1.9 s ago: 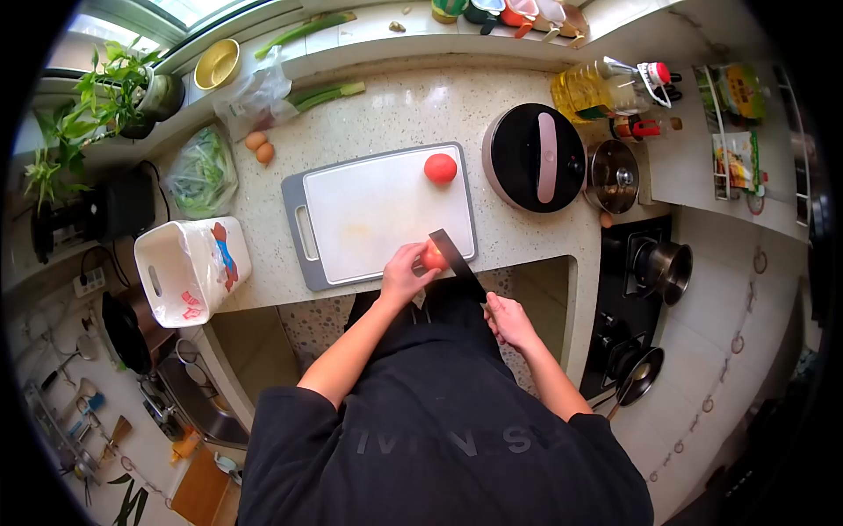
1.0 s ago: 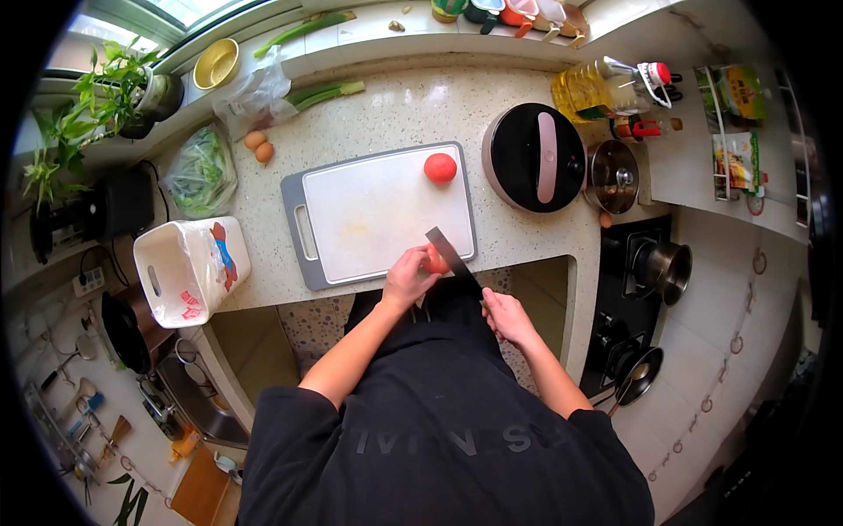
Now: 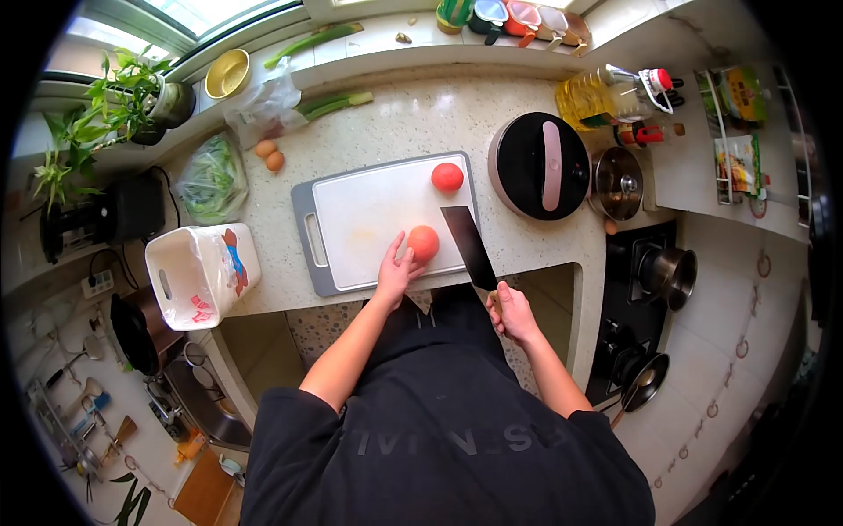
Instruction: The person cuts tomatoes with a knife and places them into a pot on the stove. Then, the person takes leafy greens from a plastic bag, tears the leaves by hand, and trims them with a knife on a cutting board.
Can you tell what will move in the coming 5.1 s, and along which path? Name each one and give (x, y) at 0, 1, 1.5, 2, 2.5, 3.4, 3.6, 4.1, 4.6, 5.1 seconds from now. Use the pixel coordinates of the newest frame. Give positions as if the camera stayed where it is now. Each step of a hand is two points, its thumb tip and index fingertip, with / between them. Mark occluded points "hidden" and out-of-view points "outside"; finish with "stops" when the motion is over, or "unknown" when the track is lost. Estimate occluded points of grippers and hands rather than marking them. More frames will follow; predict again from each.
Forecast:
red tomato: (423, 242) (428, 254) (429, 257) stops
cleaver with wooden handle: (463, 256) (468, 246) (457, 256) (454, 263) (450, 268) (450, 266) (451, 269) (451, 270) (454, 268) (459, 267)
left hand: (413, 249)/(401, 233) (431, 270)/(426, 237) (424, 258)/(414, 248) (429, 261)/(418, 250) (429, 260)/(418, 249) (432, 263)/(421, 252) (432, 262)/(421, 253) (432, 262)/(422, 253) (437, 269)/(422, 252) (440, 269)/(426, 255)

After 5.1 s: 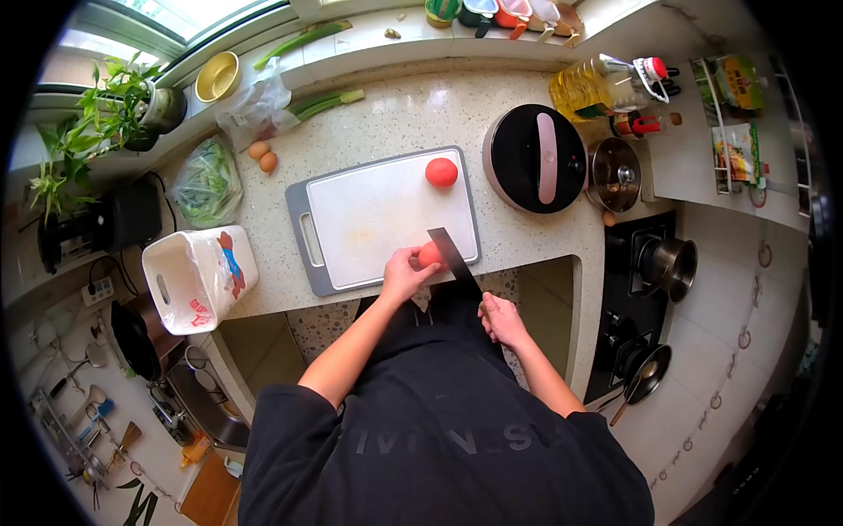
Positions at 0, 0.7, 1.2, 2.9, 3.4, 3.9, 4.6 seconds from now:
red tomato: (432, 255) (435, 257) (429, 247) (432, 254) (435, 259) (438, 265) (415, 241)
left hand: (437, 266)/(423, 251) (438, 270)/(425, 248) (431, 260)/(423, 237) (438, 262)/(422, 243) (441, 271)/(427, 248) (441, 280)/(431, 253) (397, 241)/(402, 238)

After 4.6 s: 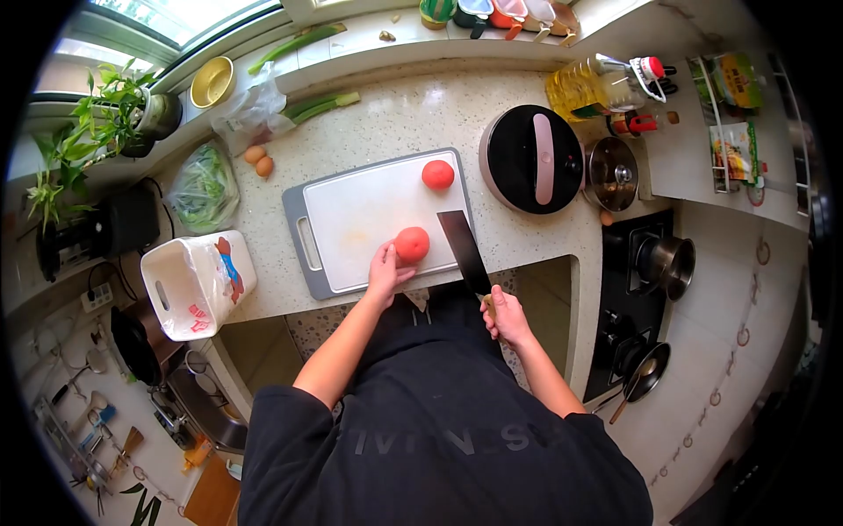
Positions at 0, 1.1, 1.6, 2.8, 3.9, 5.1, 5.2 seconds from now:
red tomato: (412, 243) (408, 231) (410, 230) (410, 231) (415, 236) (430, 248) (430, 250)
cleaver with wooden handle: hidden (444, 247) (430, 251) (432, 254) (436, 249) (455, 259) (455, 260)
left hand: (394, 244)/(400, 240) (399, 231)/(392, 229) (401, 232)/(396, 229) (402, 231)/(400, 229) (417, 243)/(407, 231) (433, 257)/(420, 237) (435, 261)/(424, 241)

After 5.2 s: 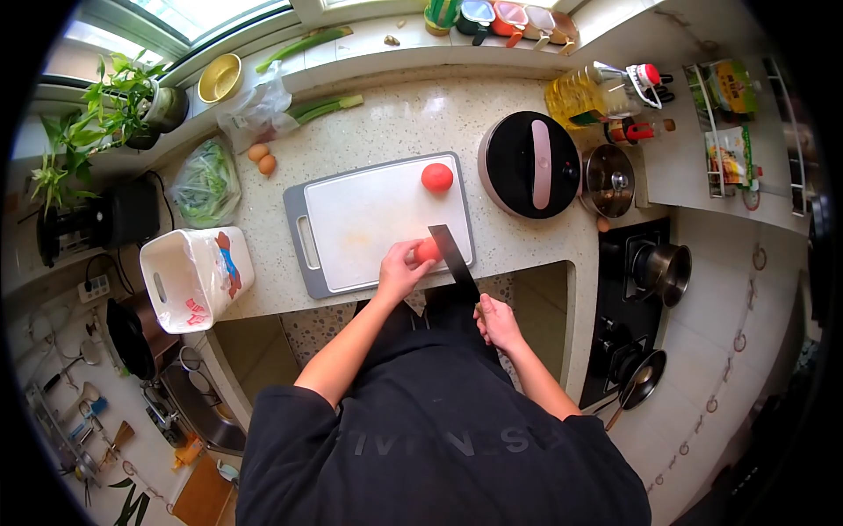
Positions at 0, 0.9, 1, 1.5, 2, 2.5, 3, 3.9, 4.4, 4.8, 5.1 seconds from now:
red tomato: (428, 251) (432, 263) (432, 263) (434, 265) (408, 243) (414, 254) (412, 237) stops
cleaver with wooden handle: (453, 261) (454, 271) (454, 271) (454, 268) (464, 251) (462, 251) (461, 251) (434, 252) (437, 257) (430, 248) (437, 257)
left hand: (433, 262)/(422, 242) (434, 278)/(425, 254) (435, 279)/(426, 257) (435, 280)/(426, 258) (397, 247)/(386, 236) (412, 274)/(403, 239) (421, 251)/(401, 221) (410, 238)/(400, 227) stops

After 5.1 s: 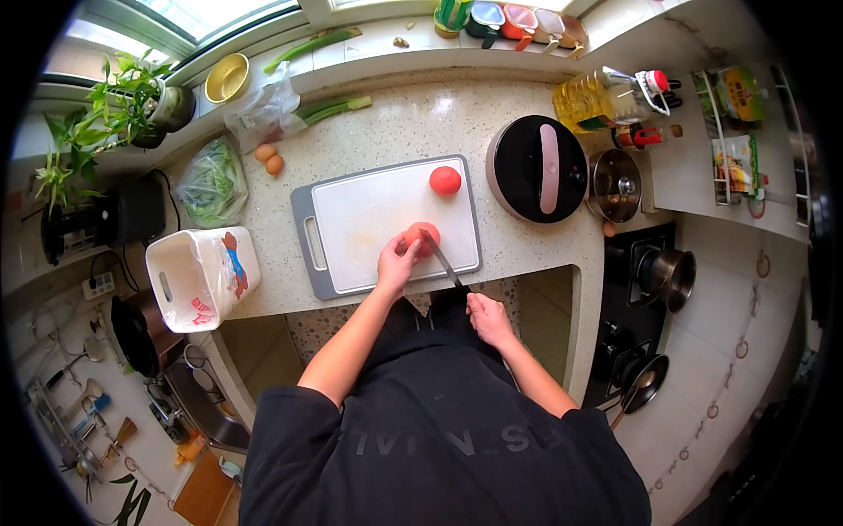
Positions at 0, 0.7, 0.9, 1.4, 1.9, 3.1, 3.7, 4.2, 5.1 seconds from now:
red tomato: (423, 239) (422, 239) (423, 241) (426, 241) (433, 246) (440, 263) (443, 266) stops
cleaver with wooden handle: (444, 260) (444, 260) (442, 254) (446, 251) (455, 253) (463, 270) stops
left hand: (417, 241)/(409, 232) (420, 243)/(410, 234) (426, 248)/(410, 233) (430, 248)/(417, 238) (436, 256)/(421, 242) (442, 276)/(433, 254) (447, 279)/(429, 250) (449, 289)/(435, 254) (449, 286)/(431, 259)
right hand: (469, 294)/(471, 313) (470, 292)/(471, 312) (469, 286)/(470, 308) (475, 282)/(473, 307) (485, 282)/(481, 309) (493, 300)/(488, 325) (496, 307)/(490, 332) stops

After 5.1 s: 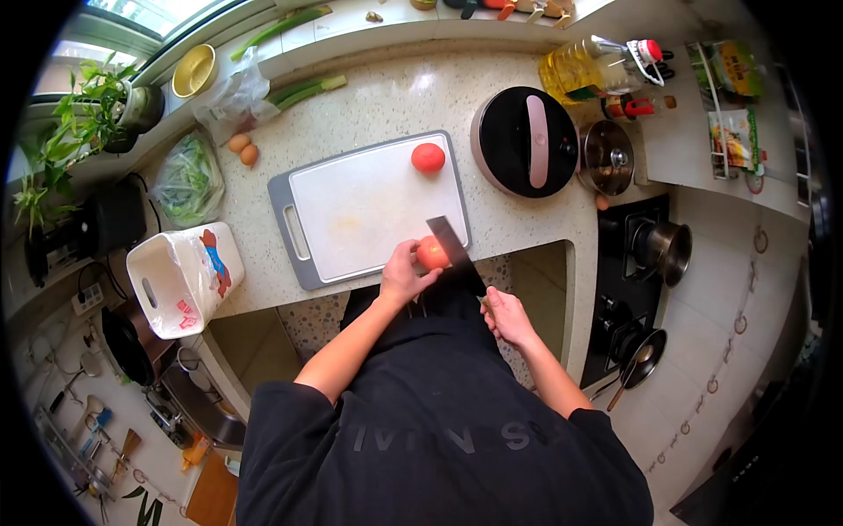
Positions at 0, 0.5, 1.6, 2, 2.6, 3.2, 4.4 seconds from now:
red tomato: (433, 252) (406, 222) (355, 210) (352, 211) (460, 242) (565, 315) (590, 317)
cleaver with wooden handle: (457, 255) (474, 226) (410, 201) stops
black stove knob: (609, 302) (609, 302) (609, 302) (609, 302) (609, 302) (609, 302) (626, 311)
left hand: (438, 268)/(417, 240) (386, 217)/(392, 219) (370, 225)/(343, 191) (365, 225)/(343, 192) (464, 265)/(457, 219) (563, 334)/(569, 294) (589, 336)/(591, 297)
right hand: (490, 285)/(486, 313) (486, 270)/(498, 271) (434, 246)/(444, 235) (435, 251)/(445, 238) (544, 307)/(543, 313) (614, 312)/(614, 318) (611, 305)/(624, 302)

